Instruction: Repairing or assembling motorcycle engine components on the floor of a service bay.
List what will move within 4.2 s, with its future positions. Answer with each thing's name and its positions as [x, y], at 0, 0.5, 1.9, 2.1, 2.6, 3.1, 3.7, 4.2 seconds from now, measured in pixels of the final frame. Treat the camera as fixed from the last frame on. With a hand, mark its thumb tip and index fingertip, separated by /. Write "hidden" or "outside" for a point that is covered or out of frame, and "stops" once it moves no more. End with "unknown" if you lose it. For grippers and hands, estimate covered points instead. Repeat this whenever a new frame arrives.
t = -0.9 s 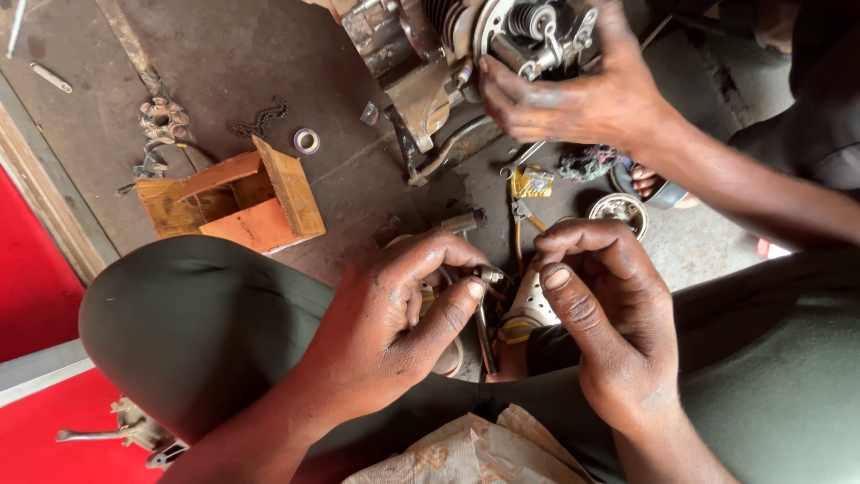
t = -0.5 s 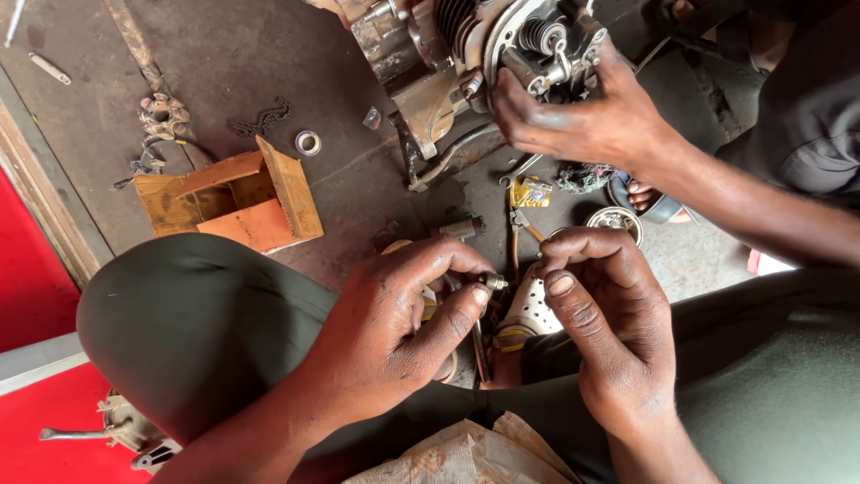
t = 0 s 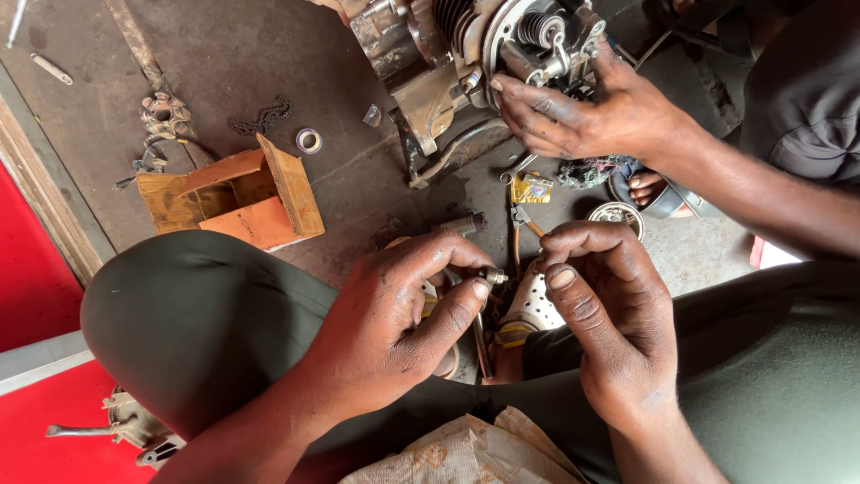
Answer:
right hand: [553, 279]/[555, 248] [552, 280]/[553, 252] [557, 281]/[556, 253] [554, 279]/[554, 261] [556, 309]/[512, 221] [560, 288]/[523, 221] [575, 265]/[563, 177] [559, 199]/[516, 162]

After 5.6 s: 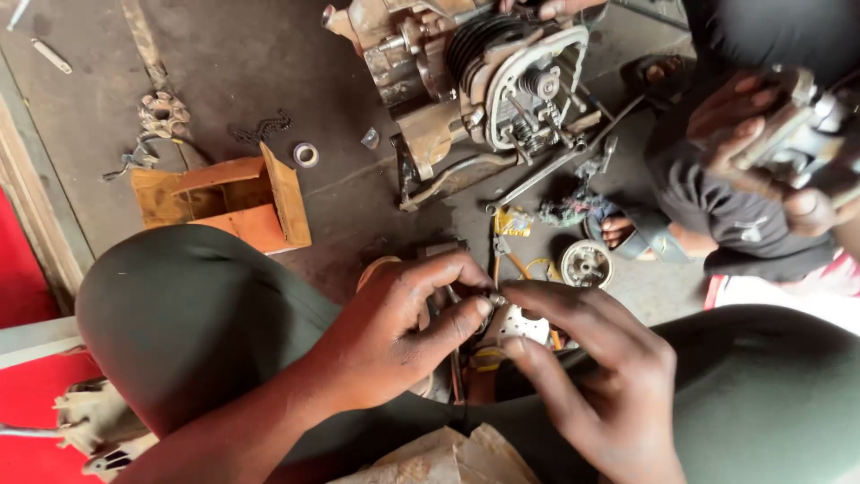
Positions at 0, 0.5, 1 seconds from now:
small threaded metal fitting: [494, 298] [513, 302] [509, 303]
left hand: [488, 310]/[479, 301] [502, 331]/[510, 318] [497, 339]/[488, 321]
right hand: [511, 343]/[520, 291] [524, 312]/[529, 283] [525, 317]/[526, 287]

